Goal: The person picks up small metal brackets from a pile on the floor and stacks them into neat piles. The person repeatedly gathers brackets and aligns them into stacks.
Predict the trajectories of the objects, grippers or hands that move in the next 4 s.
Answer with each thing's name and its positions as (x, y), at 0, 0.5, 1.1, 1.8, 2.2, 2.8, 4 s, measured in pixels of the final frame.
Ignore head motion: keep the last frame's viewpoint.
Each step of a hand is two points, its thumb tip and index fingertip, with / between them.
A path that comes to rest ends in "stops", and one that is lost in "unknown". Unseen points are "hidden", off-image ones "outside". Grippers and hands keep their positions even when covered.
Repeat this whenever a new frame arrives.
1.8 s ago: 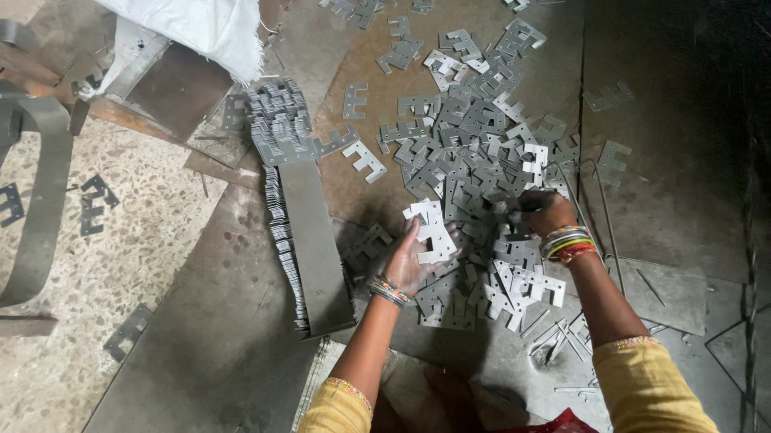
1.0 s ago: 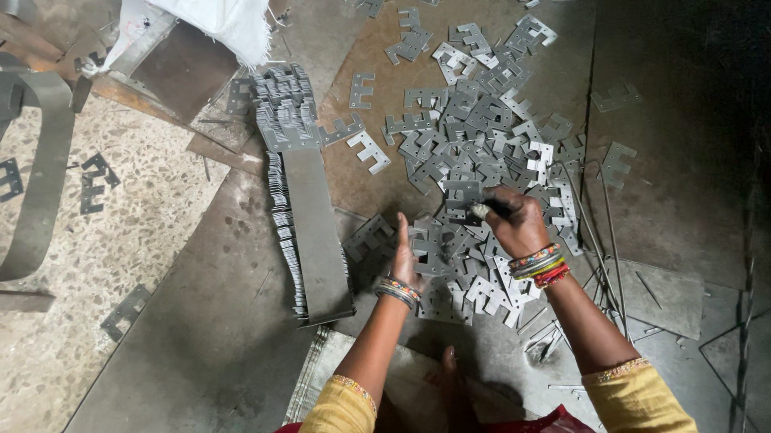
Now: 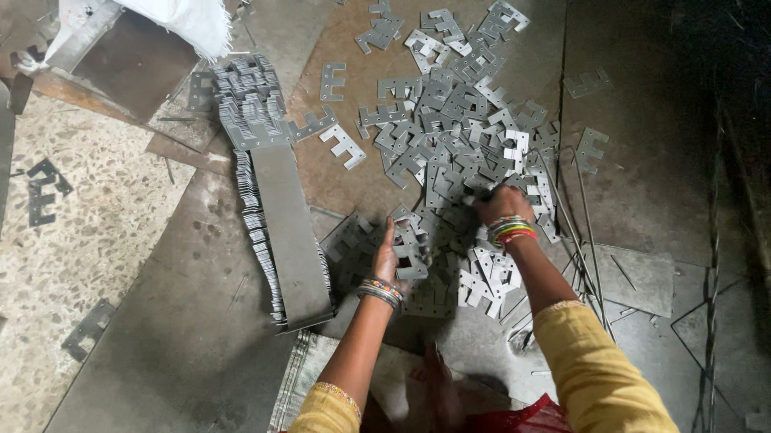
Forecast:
thick stack of E-shaped metal brackets: (410, 247) (407, 245) (401, 251) (404, 256) (417, 263) (433, 271) (415, 263)
left hand: (388, 215)/(416, 224) (378, 221)/(406, 226) (376, 221)/(396, 225) (373, 217)/(408, 221) (405, 226)/(424, 227) (438, 265)/(430, 239) (408, 235)/(420, 233)
right hand: (478, 205)/(500, 202) (462, 190)/(461, 180) (460, 206)/(443, 177) (489, 219)/(513, 220) (494, 231)/(501, 216) (523, 277)/(520, 259) (458, 233)/(466, 226)

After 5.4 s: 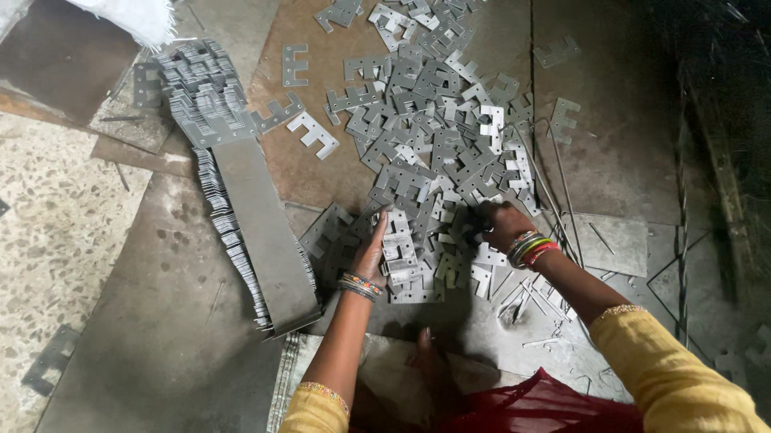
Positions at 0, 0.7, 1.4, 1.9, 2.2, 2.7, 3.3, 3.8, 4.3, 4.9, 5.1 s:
thick stack of E-shaped metal brackets: (400, 250) (405, 255) (401, 256) (390, 246) (388, 244) (379, 240) (381, 242) (378, 240) (376, 240) (377, 240) (382, 240)
left hand: (382, 212)/(405, 218) (380, 215)/(414, 232) (369, 219)/(403, 221) (361, 212)/(399, 219) (355, 214)/(392, 216) (344, 213)/(383, 212) (335, 213)/(383, 210) (355, 213)/(371, 207) (352, 213)/(375, 217) (355, 213)/(379, 215) (357, 212)/(381, 211)
right hand: (482, 237)/(481, 213) (479, 228)/(460, 210) (462, 230)/(438, 212) (457, 240)/(430, 220) (439, 212)/(430, 195) (412, 191)/(420, 173) (417, 212)/(408, 192) (416, 177)/(412, 171) (423, 199)/(420, 187) (411, 208)/(422, 190) (415, 221)/(412, 201)

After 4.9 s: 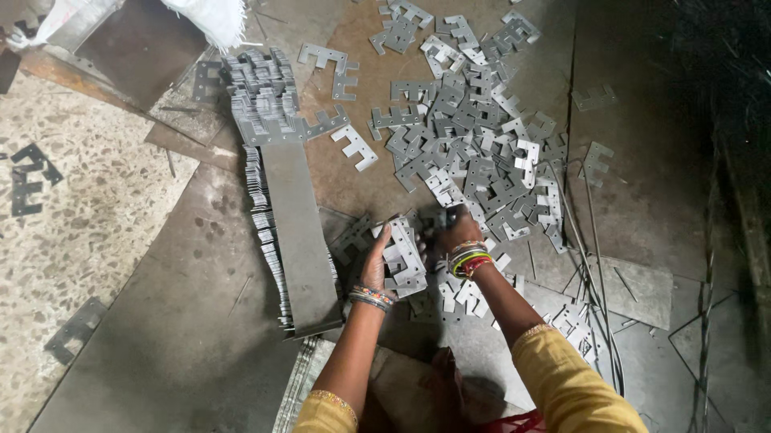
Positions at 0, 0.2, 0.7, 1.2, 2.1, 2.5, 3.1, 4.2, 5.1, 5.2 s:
thick stack of E-shaped metal brackets: (404, 256) (408, 257) (416, 261) (419, 261) (413, 258) (414, 258) (413, 256) (418, 256) (407, 248) (404, 247)
left hand: (386, 228)/(408, 233) (388, 227)/(409, 229) (415, 244)/(421, 243) (403, 240)/(419, 239) (396, 238)/(412, 235) (395, 234)/(414, 234) (400, 238)/(416, 242) (405, 240)/(420, 238) (391, 230)/(406, 228) (388, 228)/(405, 227)
right hand: (437, 229)/(449, 213) (443, 243)/(443, 223) (485, 249)/(489, 241) (499, 213)/(488, 185) (444, 211)/(452, 198) (448, 226)/(460, 203) (465, 229)/(459, 207) (473, 250)/(456, 234) (438, 251)/(446, 223) (436, 256)/(441, 225)

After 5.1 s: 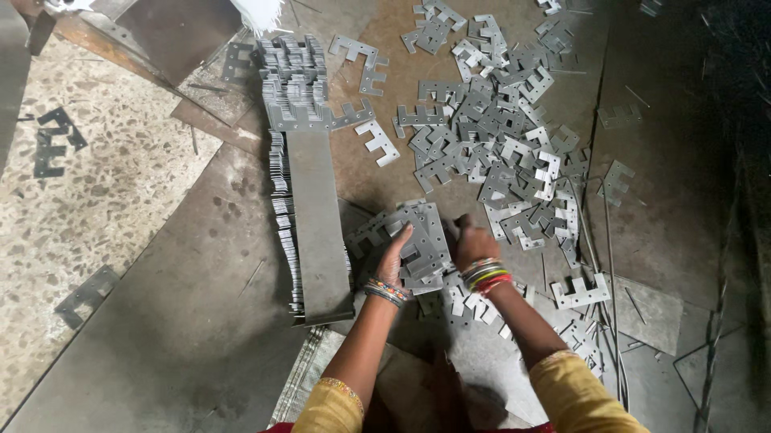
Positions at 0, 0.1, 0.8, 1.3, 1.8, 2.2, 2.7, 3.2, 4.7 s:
thick stack of E-shaped metal brackets: (420, 247) (419, 245) (421, 241) (426, 249) (426, 248) (426, 246) (433, 244) (361, 196) (317, 218)
left hand: (407, 227)/(421, 226) (404, 224)/(421, 225) (402, 223)/(419, 221) (406, 225)/(427, 229) (411, 226)/(428, 233) (407, 225)/(428, 235) (413, 224)/(435, 227) (371, 227)/(362, 184) (240, 189)/(262, 165)
right hand: (450, 252)/(461, 225) (447, 258)/(456, 227) (451, 295)/(443, 266) (484, 252)/(488, 224) (486, 320)/(497, 282) (483, 309)/(496, 277) (472, 248)/(462, 241) (385, 224)/(382, 208) (335, 254)/(350, 192)

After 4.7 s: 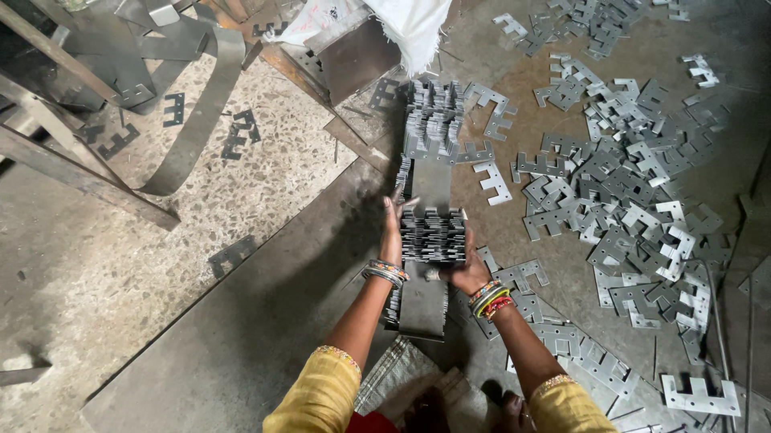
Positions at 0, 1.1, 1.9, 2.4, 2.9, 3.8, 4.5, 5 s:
thick stack of E-shaped metal brackets: (432, 236) (433, 245) (427, 261) (426, 265) (426, 263) (436, 272) (428, 155) (438, 154)
left hand: (381, 198)/(399, 183) (397, 209)/(414, 197) (413, 226)/(420, 226) (394, 217)/(413, 209) (397, 221)/(417, 216) (429, 297)/(437, 252) (433, 182)/(441, 144) (484, 251)/(486, 250)
right hand: (440, 272)/(465, 221) (437, 292)/(469, 234) (444, 295)/(460, 252) (438, 295)/(455, 236) (431, 295)/(468, 239) (443, 301)/(466, 247) (433, 349)/(419, 328) (529, 290)/(521, 275)

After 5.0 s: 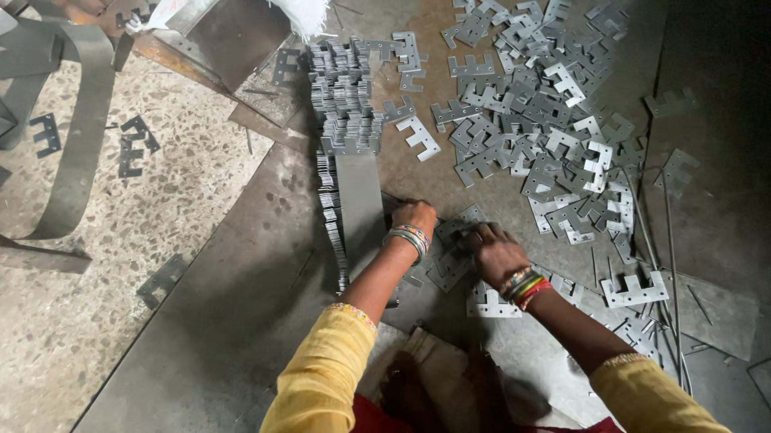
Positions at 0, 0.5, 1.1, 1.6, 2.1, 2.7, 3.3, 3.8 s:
thin stack of E-shaped metal brackets: hidden (430, 204) (412, 210) (435, 229) (433, 231) (446, 249) (439, 230) (431, 234)
E-shaped metal bracket: hidden hidden hidden hidden (504, 257) (455, 230) hidden hidden
E-shaped metal bracket: hidden hidden hidden hidden hidden hidden (471, 253) (481, 240)
left hand: (425, 220)/(427, 219) (431, 194)/(429, 191) (415, 197)/(418, 189) (439, 203)/(448, 208) (433, 206)/(445, 209) (429, 207)/(449, 219) (390, 198)/(439, 205) (412, 193)/(441, 207)
right hand: (475, 251)/(465, 238) (495, 216)/(490, 197) (486, 237)/(480, 220) (509, 283)/(499, 254) (512, 258)/(513, 243) (486, 231)/(474, 217) (468, 221)/(469, 202) (484, 243)/(483, 234)

